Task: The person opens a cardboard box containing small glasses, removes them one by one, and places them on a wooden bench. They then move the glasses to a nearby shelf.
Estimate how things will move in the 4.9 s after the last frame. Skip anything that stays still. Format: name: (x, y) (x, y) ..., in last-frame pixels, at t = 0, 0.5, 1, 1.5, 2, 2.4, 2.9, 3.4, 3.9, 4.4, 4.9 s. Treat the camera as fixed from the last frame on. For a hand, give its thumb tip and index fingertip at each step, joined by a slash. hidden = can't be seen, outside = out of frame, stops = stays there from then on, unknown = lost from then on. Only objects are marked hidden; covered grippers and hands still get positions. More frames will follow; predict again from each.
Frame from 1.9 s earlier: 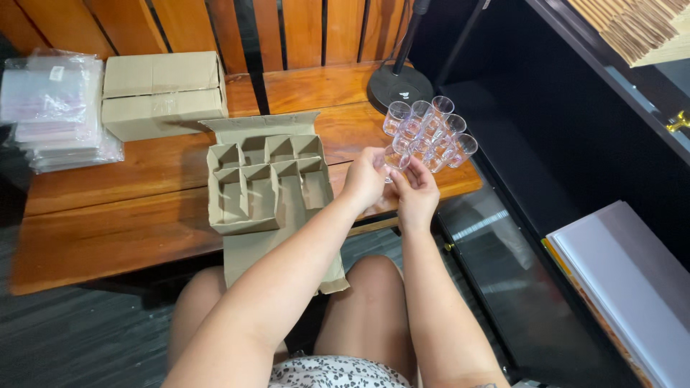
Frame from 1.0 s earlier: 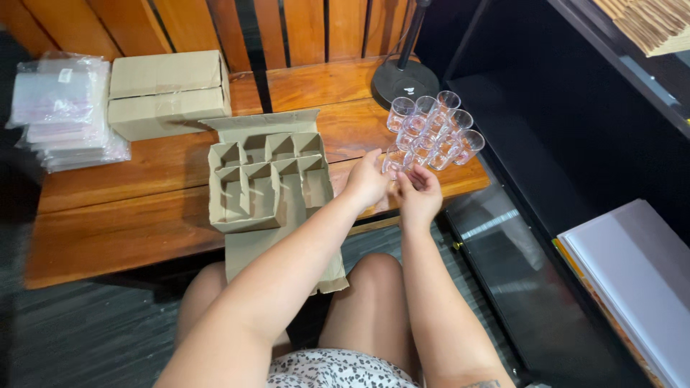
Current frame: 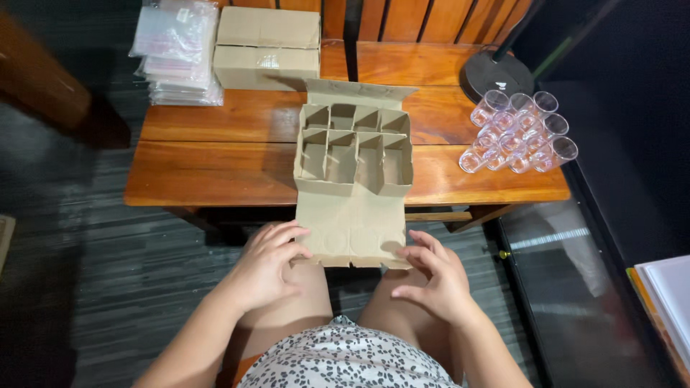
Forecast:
cardboard box with dividers: (355, 162) (357, 152) (357, 138) (359, 137) (359, 137) (360, 136) (359, 138) (362, 140) (361, 144) (372, 155) (381, 158)
left hand: (302, 293)/(309, 261) (311, 201)/(306, 168) (338, 156)/(319, 140) (338, 144)/(324, 150) (335, 140)/(326, 150) (334, 135)/(310, 112) (361, 182)/(364, 164) (347, 151)/(332, 134) (341, 152)/(324, 129) (331, 152)/(332, 143) (351, 164)/(328, 151)
right hand: (390, 296)/(399, 256) (418, 208)/(426, 193) (394, 165)/(404, 147) (398, 151)/(404, 152) (389, 147)/(391, 148) (397, 130)/(410, 117) (380, 112)/(377, 95) (379, 160)/(380, 148) (413, 152)/(431, 138) (436, 157)/(430, 164) (454, 160)/(455, 168)

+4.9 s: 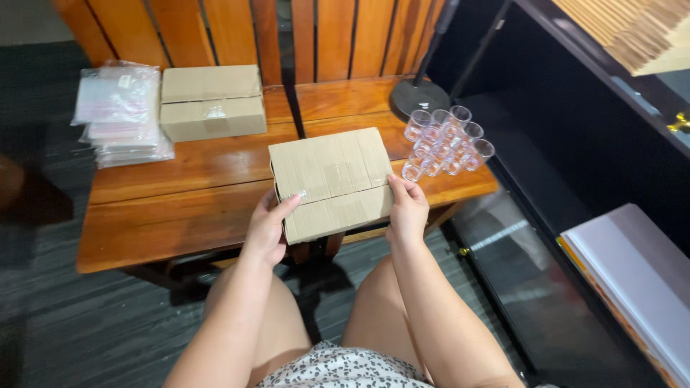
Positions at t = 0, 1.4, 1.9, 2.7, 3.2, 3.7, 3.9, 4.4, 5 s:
cardboard box with dividers: (332, 184) (549, 182) (568, 128) (511, 99) (508, 97) (511, 97) (512, 98) stops
left hand: (302, 192)/(280, 185) (510, 197)/(496, 155) (512, 122)/(525, 114) (474, 97)/(481, 92) (469, 101)/(470, 91) (477, 99)/(478, 91) (476, 99)/(479, 86) (451, 122)/(454, 106) (378, 189)/(377, 178)
right hand: (393, 175)/(396, 181) (532, 237)/(537, 237) (560, 168)/(563, 173) (511, 132)/(514, 127) (504, 131)/(507, 122) (503, 129)/(504, 123) (506, 130)/(505, 125) (499, 181)/(498, 176) (428, 210)/(432, 199)

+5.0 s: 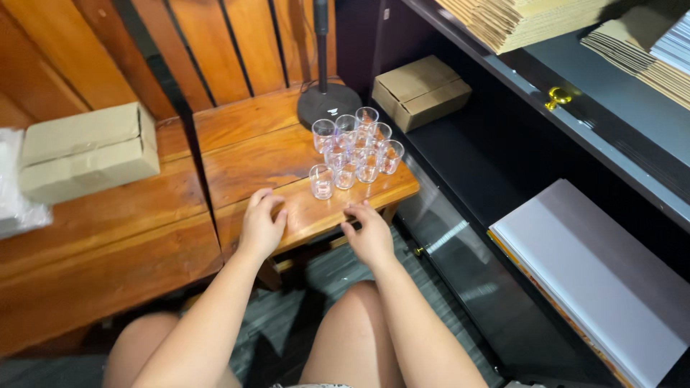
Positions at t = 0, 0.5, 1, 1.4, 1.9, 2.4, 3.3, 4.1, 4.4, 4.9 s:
small clear glass: (321, 181) (321, 181) (321, 181) (321, 181) (321, 181) (321, 181) (323, 190) (590, 17) (607, 19) (608, 20)
left hand: (284, 212)/(282, 200) (286, 199)/(287, 192) (288, 199)/(288, 185) (296, 203)/(295, 190) (294, 195)/(294, 186) (306, 189)/(299, 172) (320, 202)/(314, 180) (555, 59)/(564, 10) (584, 54)/(599, 4) (579, 63)/(588, 24)
right hand: (342, 225)/(345, 212) (347, 224)/(346, 206) (349, 221)/(344, 204) (348, 218)/(346, 202) (341, 214)/(343, 197) (333, 204)/(341, 194) (319, 206)/(337, 192) (574, 42)/(612, 30) (591, 41)/(625, 34) (605, 42)/(628, 35)

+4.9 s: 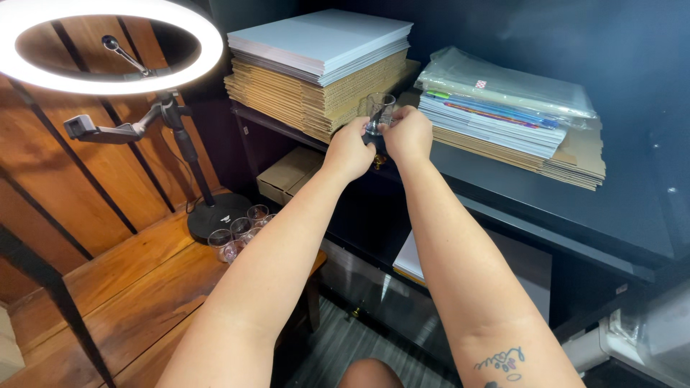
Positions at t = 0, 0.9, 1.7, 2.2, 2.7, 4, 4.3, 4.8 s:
small clear glass: (242, 272) (242, 272) (242, 272) (252, 272) (252, 271) (283, 262) (336, 189) (401, 124)
left hand: (371, 145)/(366, 121) (348, 193)/(343, 162) (242, 287)/(232, 276) (250, 290)/(237, 270) (253, 294)/(240, 270) (282, 275)/(270, 261) (334, 205)/(322, 191) (391, 147)/(394, 126)
right hand: (383, 127)/(393, 120) (377, 137)/(374, 134) (267, 290)/(273, 277) (256, 290)/(267, 269) (256, 288)/(266, 265) (283, 278)/(296, 257) (334, 210)/(350, 192) (403, 141)/(422, 126)

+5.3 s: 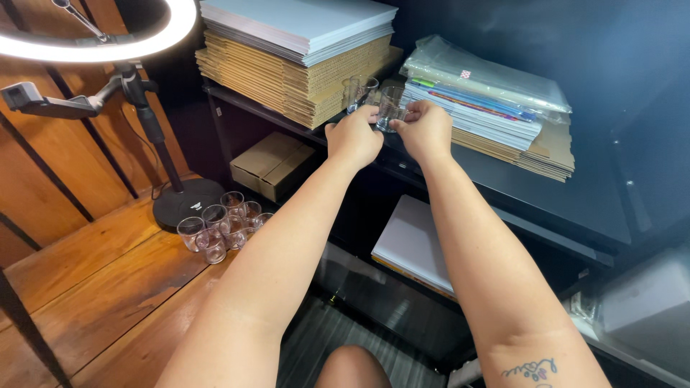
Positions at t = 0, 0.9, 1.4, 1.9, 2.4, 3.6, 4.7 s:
small clear glass: (249, 246) (249, 246) (249, 246) (249, 246) (249, 249) (260, 250) (375, 102)
left hand: (374, 133)/(378, 114) (323, 216)/(322, 191) (237, 279)/(235, 271) (240, 269)/(234, 256) (243, 268)/(234, 251) (258, 265)/(243, 249) (359, 126)/(357, 103)
right hand: (393, 123)/(408, 109) (375, 155)/(387, 140) (284, 255)/(290, 245) (257, 269)/(270, 251) (247, 270)/(263, 246) (257, 268)/(270, 247) (372, 122)/(391, 109)

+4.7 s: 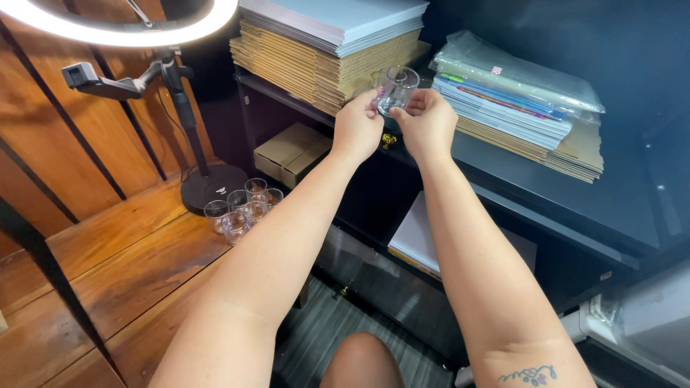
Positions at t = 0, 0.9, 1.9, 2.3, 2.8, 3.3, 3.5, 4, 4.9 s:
small clear glass: (234, 226) (234, 226) (234, 226) (234, 226) (227, 228) (228, 233) (229, 236) (233, 239) (342, 190)
left hand: (379, 114)/(378, 92) (384, 133)/(375, 108) (260, 245)/(258, 235) (222, 249)/(212, 239) (227, 246)/(212, 233) (232, 246)/(219, 234) (232, 251)/(217, 235) (238, 254)/(226, 236) (343, 210)/(327, 190)
right hand: (392, 111)/(411, 98) (392, 119)/(413, 107) (313, 212)/(316, 205) (263, 248)/(269, 238) (228, 255)/(246, 229) (228, 255)/(241, 232) (229, 254)/(242, 233) (230, 257)/(241, 234) (339, 214)/(355, 187)

